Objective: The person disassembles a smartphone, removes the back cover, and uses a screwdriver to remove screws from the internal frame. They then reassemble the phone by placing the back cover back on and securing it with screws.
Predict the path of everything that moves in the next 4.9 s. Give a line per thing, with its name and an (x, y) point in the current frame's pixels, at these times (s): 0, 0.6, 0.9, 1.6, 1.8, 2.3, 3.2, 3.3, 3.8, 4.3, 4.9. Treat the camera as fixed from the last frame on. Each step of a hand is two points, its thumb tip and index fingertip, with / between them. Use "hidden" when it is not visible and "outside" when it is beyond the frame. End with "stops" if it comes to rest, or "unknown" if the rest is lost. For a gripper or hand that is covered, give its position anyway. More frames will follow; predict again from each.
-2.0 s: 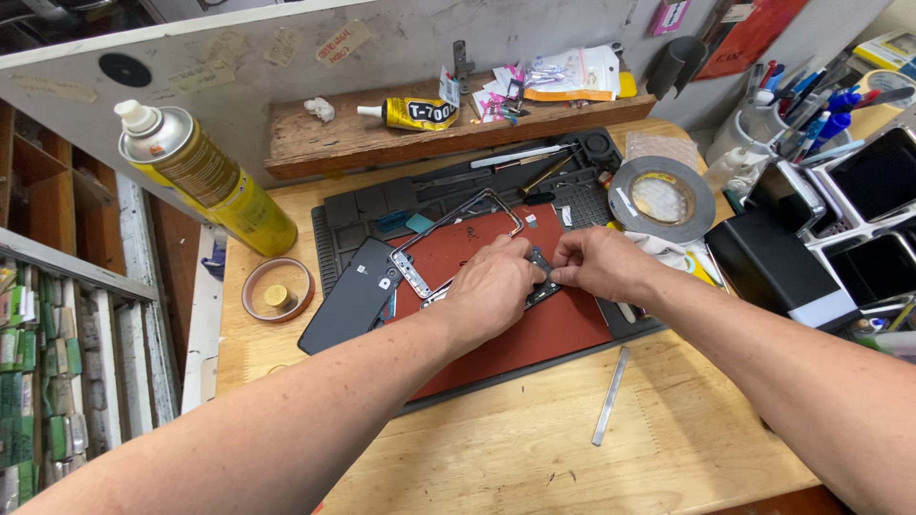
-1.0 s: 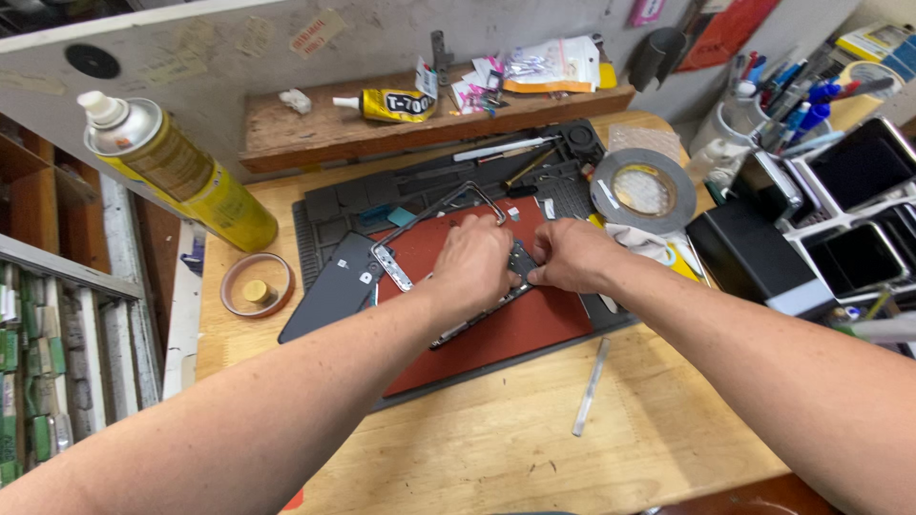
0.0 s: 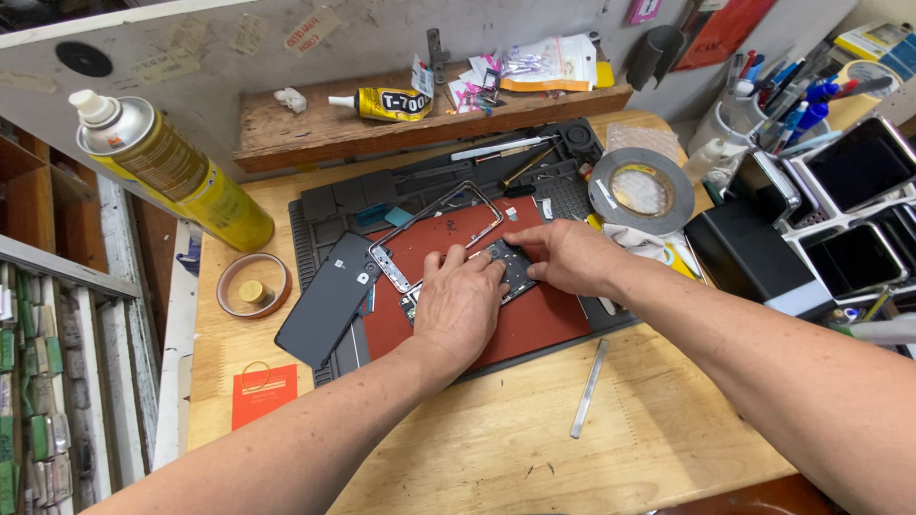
brass precision screwdriver with purple cap: hidden (609, 274) (613, 273) (588, 188) (540, 164) (508, 186) (552, 226) (551, 225) (551, 222) (550, 218) (546, 193)
left hand: (507, 286)/(500, 268) (507, 288)/(493, 282) (509, 293)/(499, 276) (515, 291)/(501, 274) (511, 295)/(503, 278) (518, 292)/(512, 281) (511, 263)/(504, 252) (511, 260)/(504, 254) (508, 257)/(503, 259) (506, 258)/(501, 259) (526, 294)/(506, 286)
right hand: (529, 276)/(507, 237) (592, 219)/(589, 211) (614, 274)/(624, 261) (573, 199)/(569, 191) (544, 157)/(536, 166) (497, 188)/(500, 185) (552, 213)/(590, 196) (552, 213)/(587, 196) (549, 213)/(583, 190) (547, 211)/(581, 182) (541, 197)/(565, 143)

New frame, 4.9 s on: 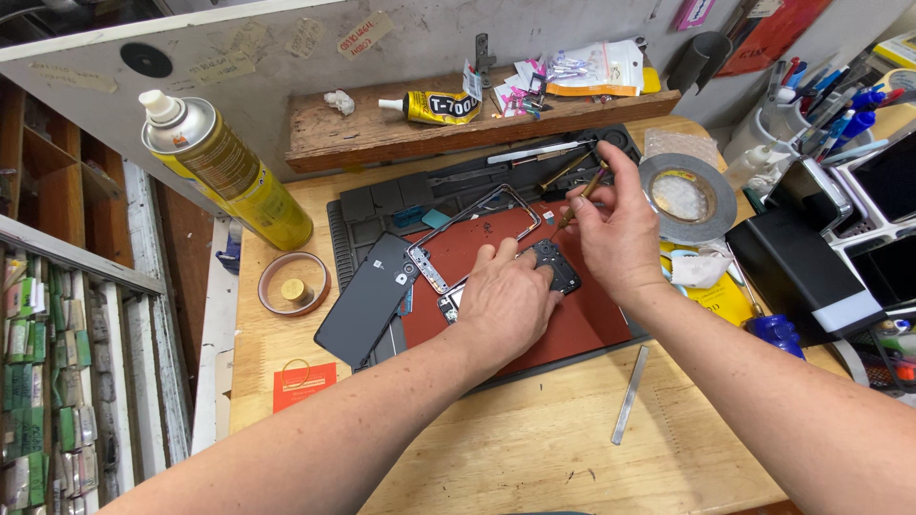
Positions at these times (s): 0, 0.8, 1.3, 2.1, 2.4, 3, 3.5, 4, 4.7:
brass precision screwdriver with purple cap: (581, 197) (584, 210) (581, 212) (587, 226) (587, 226) (584, 219) (583, 215) (585, 209) (566, 204)
left hand: (559, 298)/(538, 290) (561, 305)/(539, 293) (561, 304)/(537, 293) (538, 264)/(538, 250) (537, 260)/(533, 260) (537, 257)/(533, 257) (538, 258)/(533, 258) (537, 261)/(532, 259) (560, 301)/(536, 296)
right hand: (575, 201)/(601, 148) (579, 208)/(615, 173) (579, 209)/(612, 175) (587, 225)/(626, 192) (584, 227)/(624, 191) (582, 215)/(616, 177) (577, 210)/(609, 171) (577, 204)/(605, 164) (564, 209)/(570, 160)

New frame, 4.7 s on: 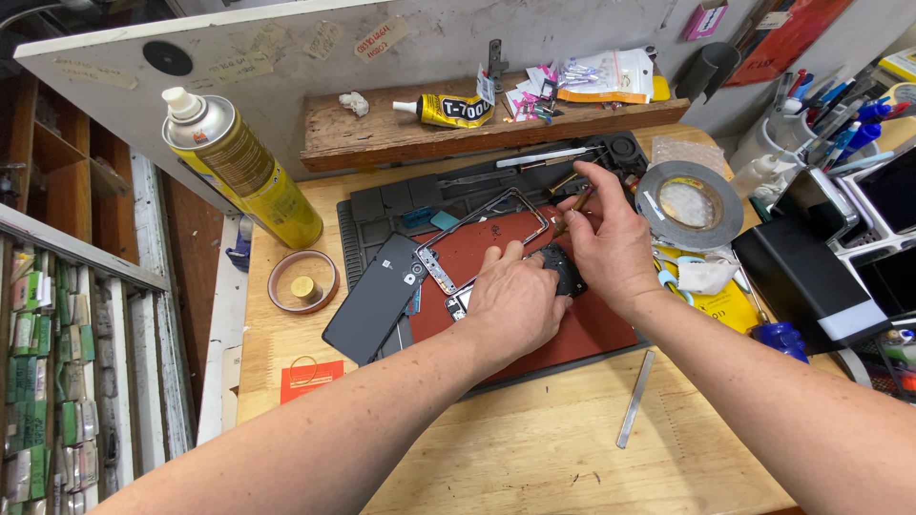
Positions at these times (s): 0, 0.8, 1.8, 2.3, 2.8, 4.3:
silver hollow phone frame: (481, 242) (481, 242) (481, 242) (481, 242) (481, 242) (505, 235)
brass precision screwdriver with purple cap: (572, 209) (564, 214) (562, 213) (572, 208) (616, 229) (596, 247)
left hand: (566, 305)/(542, 299) (565, 312)/(545, 296) (560, 310)/(549, 291) (558, 303)/(547, 288) (555, 286)/(543, 272) (489, 247)/(479, 241)
right hand: (570, 213)/(577, 165) (551, 225)/(565, 203) (559, 218)/(546, 195) (569, 212)/(565, 183) (614, 224)/(625, 223) (601, 258)/(606, 252)

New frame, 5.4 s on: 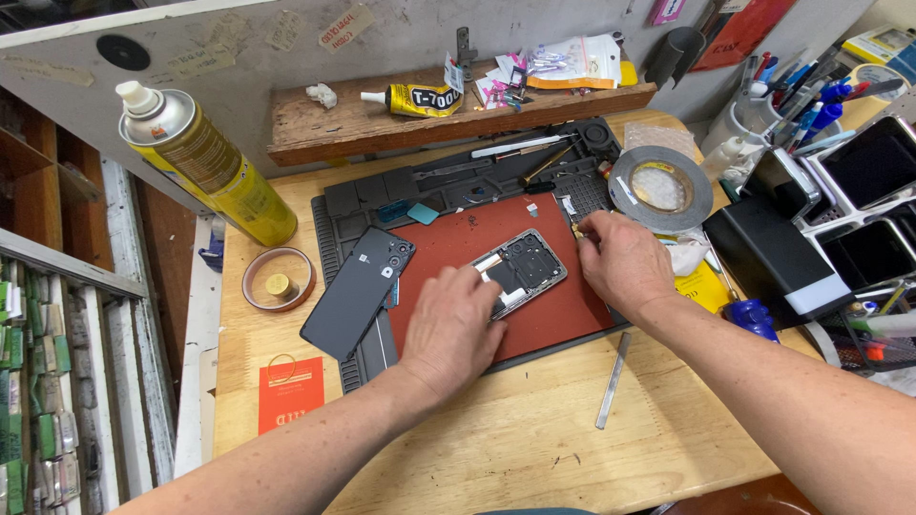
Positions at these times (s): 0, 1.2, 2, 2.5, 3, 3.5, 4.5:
opened smartphone body: (498, 285) (496, 284) (494, 286) (498, 284) (495, 278) (491, 281) (509, 270)
left hand: (497, 329)/(491, 299) (503, 322)/(464, 252) (472, 352)/(433, 280) (475, 349)/(431, 277) (545, 296)/(507, 226) (540, 309)/(506, 239) (477, 316)/(451, 252)
right hand: (582, 242)/(583, 230) (559, 295)/(525, 223) (549, 300)/(518, 226) (551, 299)/(519, 225) (561, 284)/(531, 223) (558, 293)/(524, 231) (528, 308)/(508, 230)

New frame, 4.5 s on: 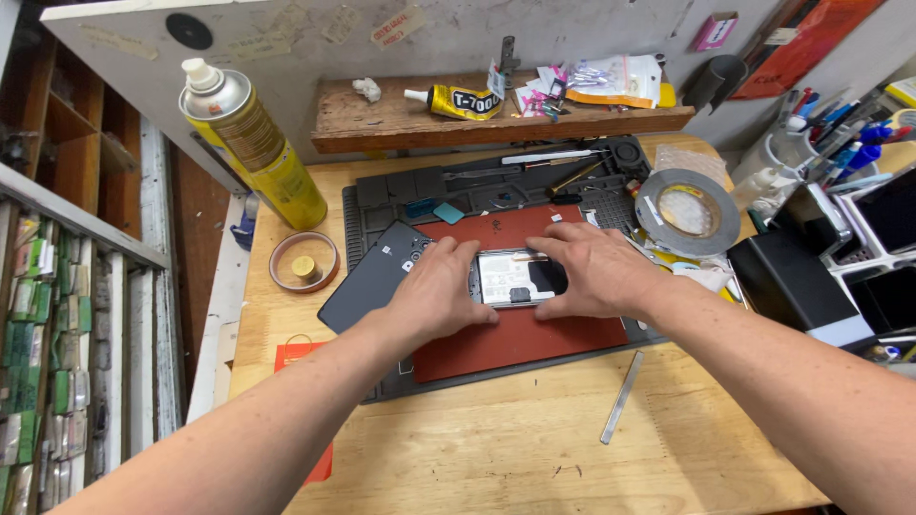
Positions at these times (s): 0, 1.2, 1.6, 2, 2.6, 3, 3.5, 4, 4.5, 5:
opened smartphone body: (527, 278) (532, 280) (526, 281) (529, 279) (534, 277) (517, 278) (535, 279) (525, 282) (511, 291) (506, 298)
silver hollow phone frame: (527, 278) (532, 280) (526, 281) (529, 279) (534, 277) (517, 278) (535, 279) (525, 282) (511, 291) (506, 298)
brass precision screwdriver with purple cap: hidden hidden hidden hidden (604, 272) (604, 272) (604, 272) (604, 272) (604, 252) (580, 222)
left hand: (491, 320)/(470, 254) (524, 320)/(514, 248) (532, 322)/(524, 263) (529, 314)/(524, 258) (526, 328)/(519, 254) (463, 314)/(459, 249) (479, 318)/(463, 265) (541, 323)/(513, 267) (528, 288)/(500, 244) (550, 215)/(551, 204)
right hand: (541, 317)/(529, 239) (562, 324)/(560, 244) (559, 322)/(557, 248) (593, 314)/(577, 242) (591, 303)/(577, 237) (539, 301)/(547, 239) (578, 256)/(582, 231) (623, 283)/(635, 278) (612, 268)/(616, 263) (588, 242)/(595, 243)

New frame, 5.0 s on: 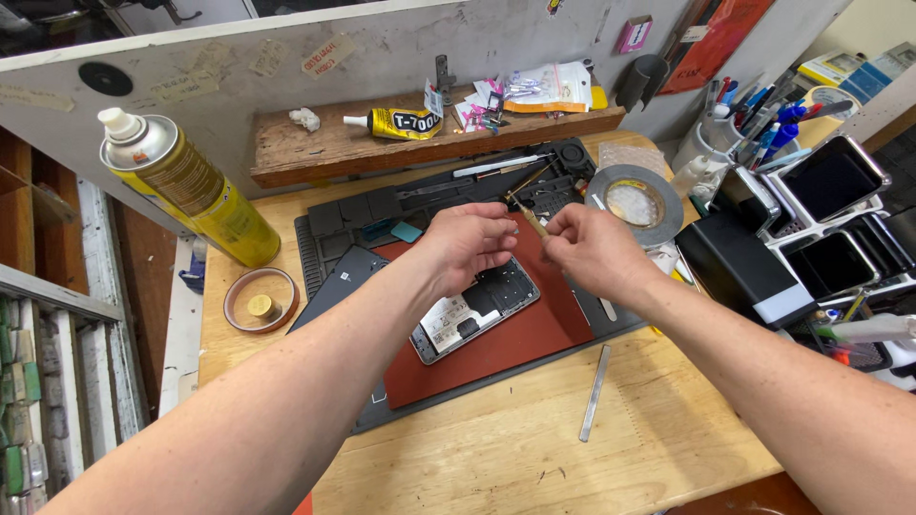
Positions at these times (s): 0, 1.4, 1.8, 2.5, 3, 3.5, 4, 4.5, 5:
brass precision screwdriver with purple cap: (537, 225) (512, 196) (513, 198) (520, 198) (531, 219) (535, 233) (527, 246) hidden hidden
left hand: (508, 221)/(508, 210) (473, 237)/(467, 233) (476, 243)/(468, 244) (480, 247)/(492, 242) (488, 265)/(517, 259) (491, 273)/(520, 268) (521, 317)/(508, 256) (527, 321)/(513, 262) (523, 322)/(509, 266)
right hand: (547, 243)/(553, 243) (523, 182)/(516, 186) (516, 187)/(511, 190) (520, 199)/(513, 159) (534, 218)/(527, 184) (536, 228)/(532, 196) (523, 242)/(519, 212) (523, 243)/(524, 228) (518, 249)/(510, 230)

